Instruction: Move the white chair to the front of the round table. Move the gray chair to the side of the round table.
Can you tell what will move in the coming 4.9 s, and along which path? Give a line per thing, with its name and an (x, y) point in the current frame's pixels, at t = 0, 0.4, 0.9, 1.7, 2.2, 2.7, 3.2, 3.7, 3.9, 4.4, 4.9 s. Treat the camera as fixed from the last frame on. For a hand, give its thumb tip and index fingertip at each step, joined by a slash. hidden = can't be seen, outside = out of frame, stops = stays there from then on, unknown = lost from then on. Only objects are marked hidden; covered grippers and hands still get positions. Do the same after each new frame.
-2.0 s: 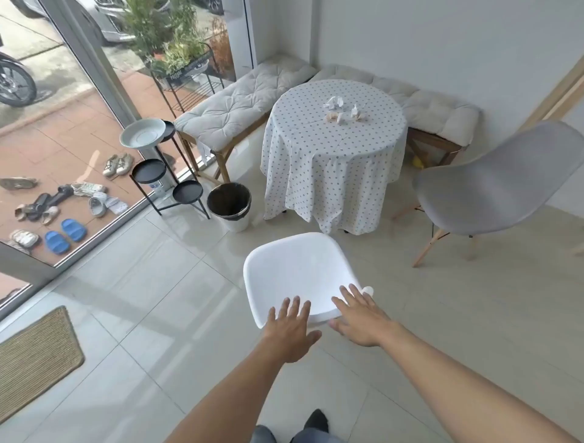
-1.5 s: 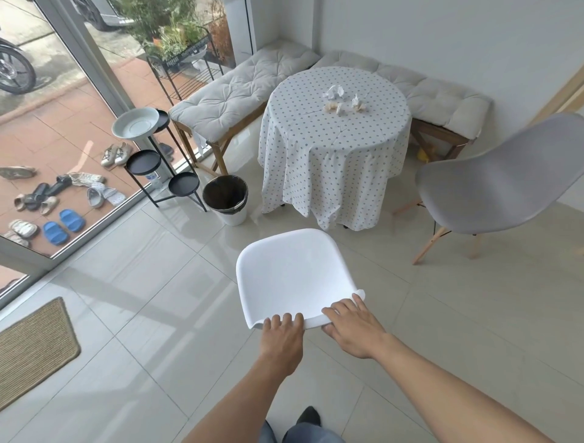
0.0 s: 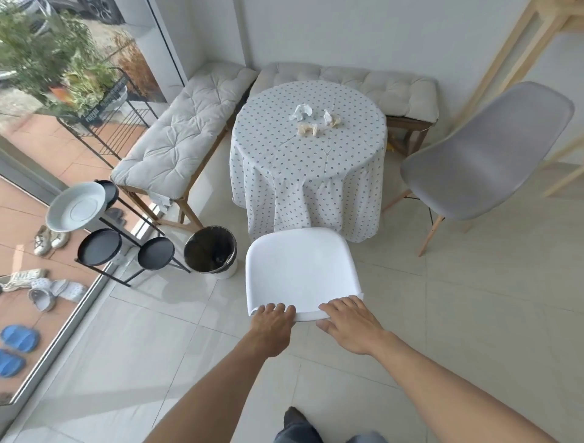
white chair: (302, 272) (295, 244) (292, 213) (290, 197) (294, 200) (303, 208) stops
left hand: (289, 318)/(285, 313) (265, 279)/(269, 274) (255, 236)/(261, 233) (257, 198)/(264, 196) (263, 199)/(270, 198) (284, 193)/(292, 184) (389, 180)/(390, 165) (485, 160)/(481, 143) (492, 146)/(487, 133) (484, 95)/(473, 88) (457, 83)/(438, 82)
right hand: (320, 320)/(323, 308) (300, 281)/(306, 274) (288, 239)/(295, 238) (288, 203)/(295, 203) (293, 201)/(299, 201) (312, 191)/(325, 191) (427, 189)/(440, 186) (527, 173)/(537, 170) (536, 154)/(546, 150) (537, 89)/(540, 90) (492, 67)/(484, 67)

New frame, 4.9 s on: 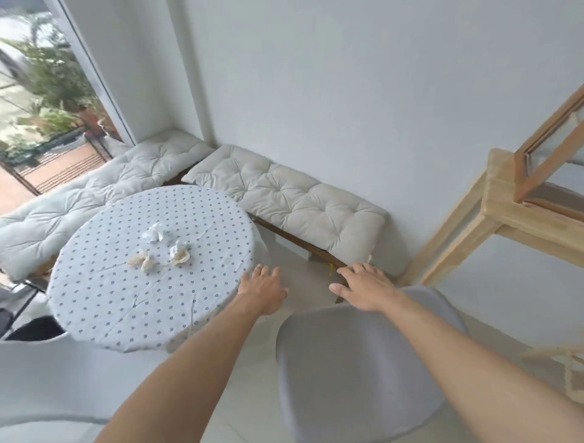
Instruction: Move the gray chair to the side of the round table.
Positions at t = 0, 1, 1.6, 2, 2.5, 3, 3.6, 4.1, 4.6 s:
gray chair: (360, 370) (360, 370) (360, 370) (360, 370) (360, 359) (352, 354) (327, 336) (296, 318) (275, 309)
left hand: (285, 286)/(275, 270) (334, 356)/(304, 346) (416, 361)/(386, 365) (453, 346)/(423, 350) (470, 336)/(456, 346) (463, 336)/(453, 345) (425, 342)/(427, 353) (369, 332)/(368, 342) (334, 318)/(327, 325)
right hand: (332, 284)/(340, 270) (382, 328)/(368, 307) (432, 324)/(409, 312) (451, 319)/(428, 309) (466, 321)/(435, 311) (459, 323)/(432, 312) (428, 326)/(414, 311) (378, 309)/(365, 302) (347, 294)/(338, 293)

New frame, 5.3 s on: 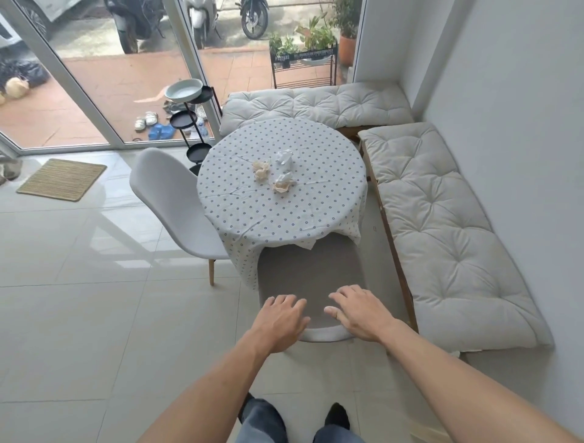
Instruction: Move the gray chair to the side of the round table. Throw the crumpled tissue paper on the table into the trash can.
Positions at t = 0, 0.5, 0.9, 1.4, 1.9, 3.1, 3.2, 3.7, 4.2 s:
crumpled white tissue: (285, 160) (285, 160) (285, 160) (285, 160) (285, 160) (285, 167) (278, 165) (210, 135) (165, 138)
crumpled white and tan tissue: (283, 184) (283, 184) (283, 184) (283, 184) (281, 179) (288, 181) (285, 180) (232, 151) (183, 145)
left hand: (307, 317)/(301, 304) (235, 248)/(235, 240) (208, 211)/(211, 202) (236, 175)/(240, 166) (259, 174)/(267, 167) (274, 161)/(280, 164) (268, 157)/(274, 160) (203, 127)/(211, 129) (157, 136)/(163, 138)
right hand: (327, 308)/(332, 297) (272, 248)/(284, 243) (245, 213)/(257, 208) (263, 187)/(272, 180) (283, 186)/(278, 179) (294, 179)/(292, 173) (291, 177)/(289, 171) (234, 150)/(233, 145) (185, 141)/(184, 140)

